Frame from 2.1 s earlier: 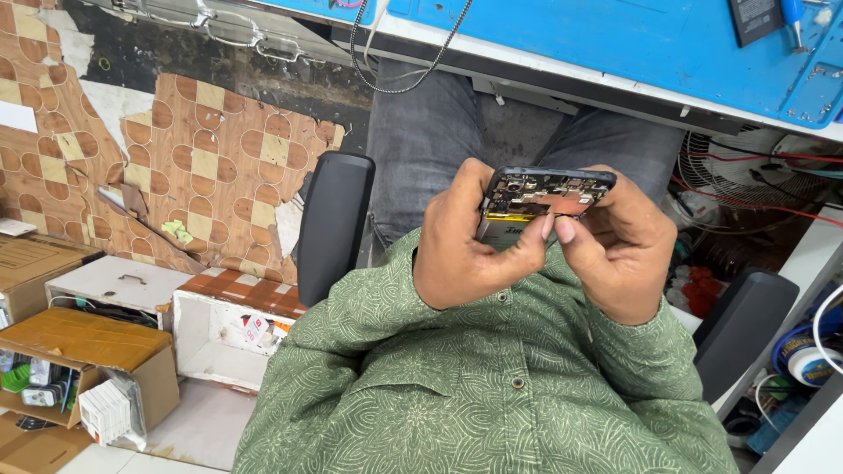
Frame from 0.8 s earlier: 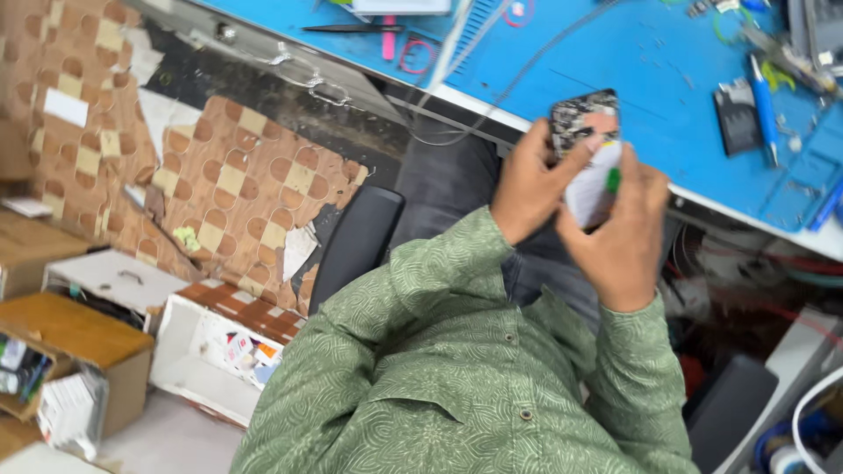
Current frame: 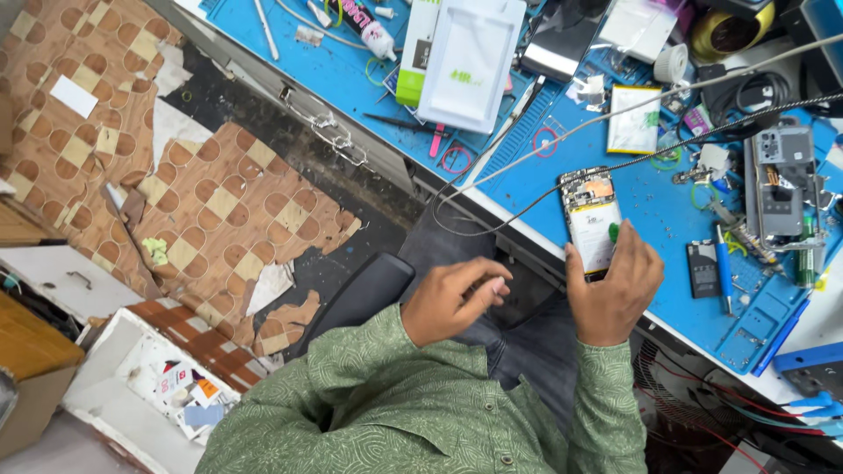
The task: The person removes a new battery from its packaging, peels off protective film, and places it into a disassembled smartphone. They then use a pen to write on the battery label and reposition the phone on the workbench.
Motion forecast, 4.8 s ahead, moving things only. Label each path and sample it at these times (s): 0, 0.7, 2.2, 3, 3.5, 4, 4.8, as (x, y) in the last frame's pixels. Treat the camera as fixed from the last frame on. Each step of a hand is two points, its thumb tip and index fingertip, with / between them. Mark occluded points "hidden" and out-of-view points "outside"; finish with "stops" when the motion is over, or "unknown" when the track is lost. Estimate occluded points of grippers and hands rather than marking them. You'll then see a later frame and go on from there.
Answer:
left hand: (494, 285)/(502, 276) outside unknown
right hand: (570, 248)/(627, 222) (492, 353)/(498, 346) (608, 302)/(619, 313) (596, 272)/(609, 273) (587, 271)/(599, 264) (568, 305)/(576, 316) (464, 435)/(467, 441)

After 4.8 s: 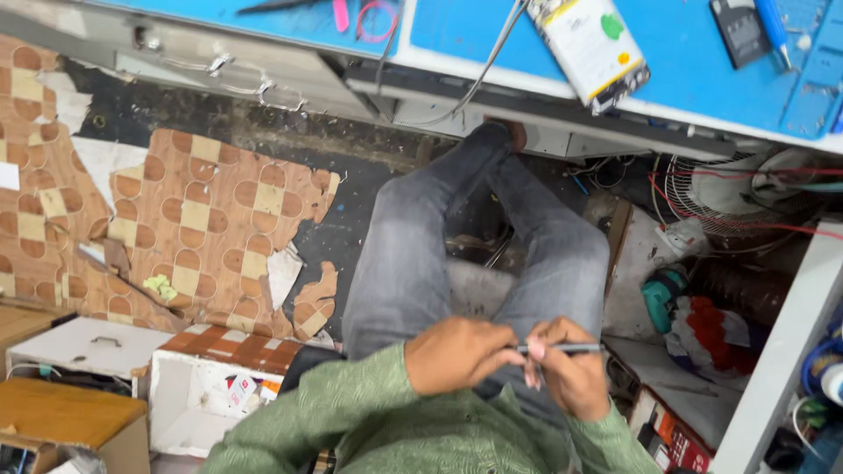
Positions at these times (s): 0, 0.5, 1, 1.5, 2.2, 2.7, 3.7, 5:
opened smartphone with white battery: (589, 43) (589, 43) (566, 34) (570, 41) (570, 40) (572, 42) (574, 45) (575, 49)
black marker pen: (564, 349) (726, 189) (645, 86) (639, 98) (642, 107) (647, 107) stops
left hand: (515, 359)/(504, 347) (486, 213)/(492, 214) (581, 123)/(544, 41) (572, 135)/(547, 55) (571, 136)/(549, 57) stops
right hand: (542, 347)/(547, 352) (701, 187)/(691, 176) (597, 72)/(614, 66) (594, 84)/(612, 80) (597, 92)/(614, 87) (600, 91)/(620, 89) (605, 88)/(623, 86) (608, 85)/(626, 85)

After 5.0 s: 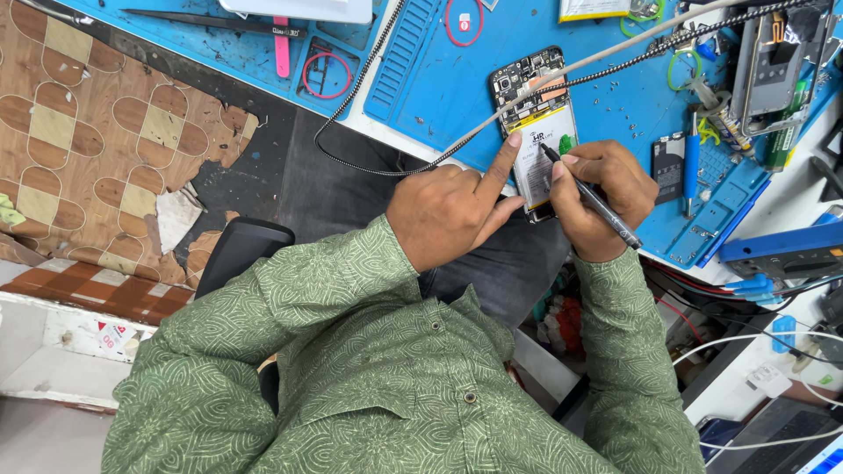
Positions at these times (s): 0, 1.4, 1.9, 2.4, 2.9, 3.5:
black marker pen: (590, 196) (586, 203) (590, 201) (592, 198) (597, 195) (644, 165)
left hand: (518, 207)/(516, 134) (487, 196)/(514, 137) (486, 196)/(514, 136) (486, 195)/(514, 137) (485, 196)/(513, 136) (491, 198)/(502, 149)
right hand: (560, 163)/(575, 171) (555, 170)/(570, 177) (559, 166)/(574, 175) (564, 164)/(577, 172) (569, 162)/(582, 172) (633, 128)/(650, 128)

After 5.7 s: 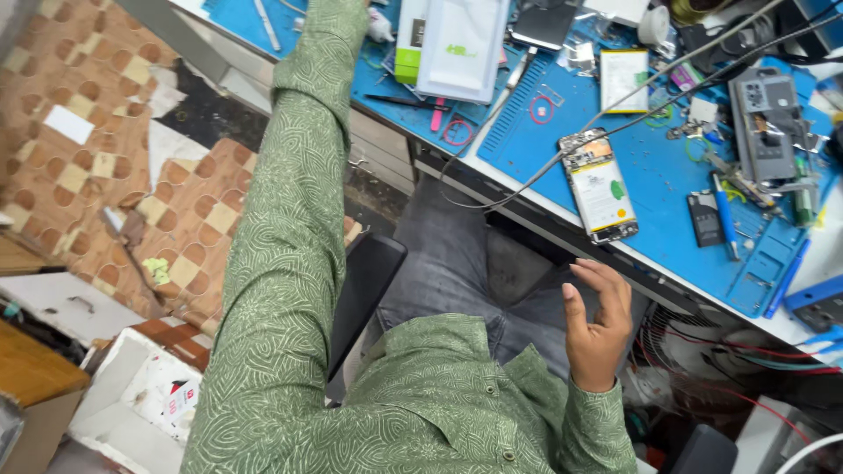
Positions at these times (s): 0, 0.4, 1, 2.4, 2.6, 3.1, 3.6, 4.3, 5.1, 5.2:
opened smartphone with white battery: (598, 186) (598, 186) (612, 188) (610, 188) (605, 186) (598, 193) (599, 191) (598, 178) (593, 169) (593, 169)
grey phone midframe: (771, 128) (771, 128) (771, 128) (606, 182) (600, 182) (594, 191) (597, 186) (596, 179) (590, 172) (591, 171)
black braided cable: (580, 145) (580, 145) (580, 145) (573, 149) (505, 115) (505, 131) (511, 134) (513, 134) (512, 147) (512, 147)
light grey cable: (593, 121) (593, 121) (593, 121) (583, 132) (534, 118) (506, 121) (507, 122) (505, 123) (525, 147) (525, 147)
left hand: (396, 5)/(376, 9) (427, 20)/(406, 7) (488, 268)/(481, 264) (590, 268)/(590, 207) (550, 231)/(545, 168) (551, 214)/(606, 143) (561, 207)/(619, 152) (562, 211)/(610, 158) (551, 209)/(597, 165) (549, 211)/(594, 168)
right hand: (564, 287)/(574, 270) (584, 256)/(619, 236) (589, 231)/(631, 182) (600, 229)/(637, 187) (587, 232)/(624, 187) (582, 239)/(619, 197) (572, 246)/(576, 208) (578, 239)/(578, 205) (578, 230)/(575, 199) (578, 230)/(575, 199)

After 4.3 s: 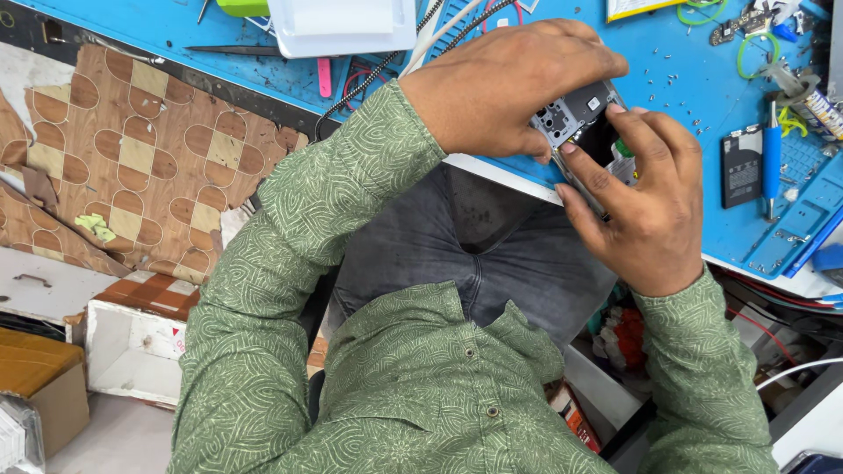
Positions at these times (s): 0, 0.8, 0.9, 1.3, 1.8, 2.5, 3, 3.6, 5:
grey phone midframe: (595, 132) (584, 123) (586, 122) (590, 118) (591, 115) (590, 116) (588, 118) (583, 118) (558, 111)
black braided cable: (461, 36) (461, 53) stops
light grey cable: (441, 30) (477, 68) stops
left hand: (543, 147)/(620, 66) (528, 146)/(599, 80) (525, 152)/(593, 88) (513, 211)/(552, 143) (517, 211)/(549, 142) (521, 193)/(540, 140) (514, 192)/(538, 142) (520, 195)/(545, 140) (520, 210)/(544, 141)

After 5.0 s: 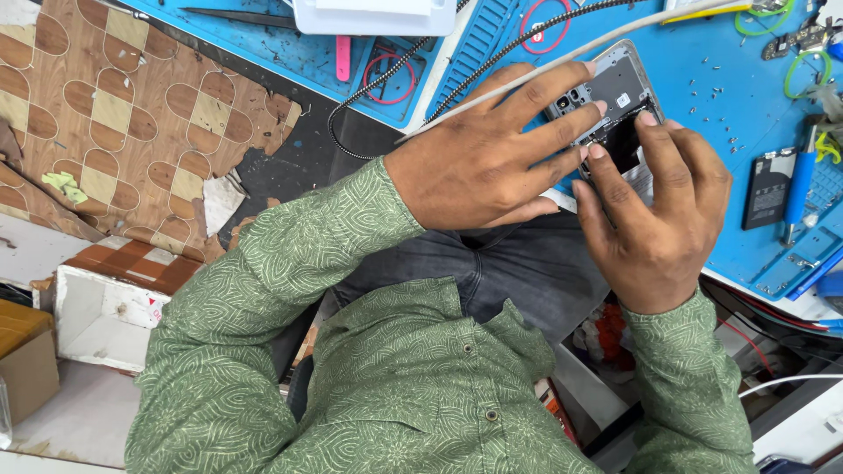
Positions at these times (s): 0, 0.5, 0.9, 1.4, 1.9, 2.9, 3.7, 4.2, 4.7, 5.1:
opened smartphone with white battery: (627, 138) (628, 137) (628, 138) (624, 124) (621, 124) (621, 142) (623, 139) (623, 153) (660, 164) (624, 163)
grey phone midframe: (622, 126) (623, 125) (624, 126) (620, 114) (618, 116) (619, 131) (622, 132) (620, 146) (664, 159) (625, 162)
left hand: (540, 214)/(576, 144) (541, 213)/(574, 142) (540, 210)/(576, 142) (550, 192)/(583, 129) (562, 137)/(595, 42) (563, 156)/(593, 75) (595, 215)/(645, 61) (580, 190)/(641, 65) (595, 117)/(600, 104) (589, 162)/(575, 135)
right hand: (581, 182)/(594, 149) (582, 180)/(594, 149) (582, 185)/(594, 153) (576, 173)/(594, 132) (584, 167)/(682, 95) (564, 200)/(670, 122) (554, 201)/(655, 132) (616, 223)/(700, 174) (690, 208)/(724, 186) (639, 206)/(675, 180)

